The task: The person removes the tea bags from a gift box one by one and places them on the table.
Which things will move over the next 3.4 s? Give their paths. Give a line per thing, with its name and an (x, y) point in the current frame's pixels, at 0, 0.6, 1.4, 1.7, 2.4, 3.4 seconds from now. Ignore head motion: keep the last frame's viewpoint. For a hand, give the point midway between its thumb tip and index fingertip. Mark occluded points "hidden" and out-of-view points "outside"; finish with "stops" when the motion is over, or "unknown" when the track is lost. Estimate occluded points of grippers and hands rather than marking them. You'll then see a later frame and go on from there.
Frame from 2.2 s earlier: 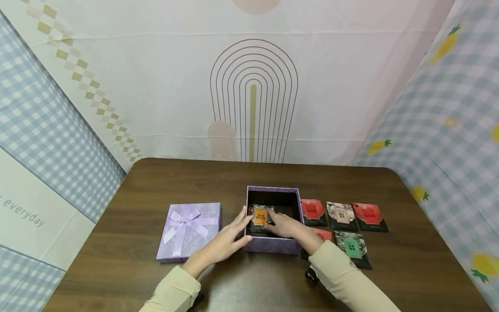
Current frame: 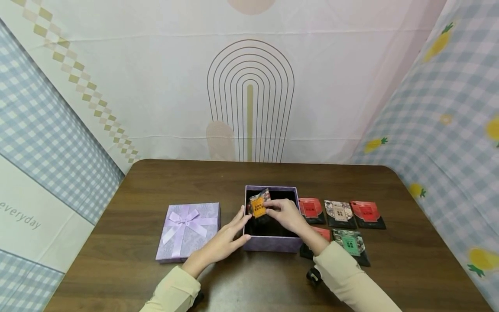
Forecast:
orange-label tea bag: (260, 208) (272, 206) (292, 209) (305, 211) (338, 217) hidden
right hand: (266, 208) (281, 204) (302, 208) (314, 210) (347, 216) unknown

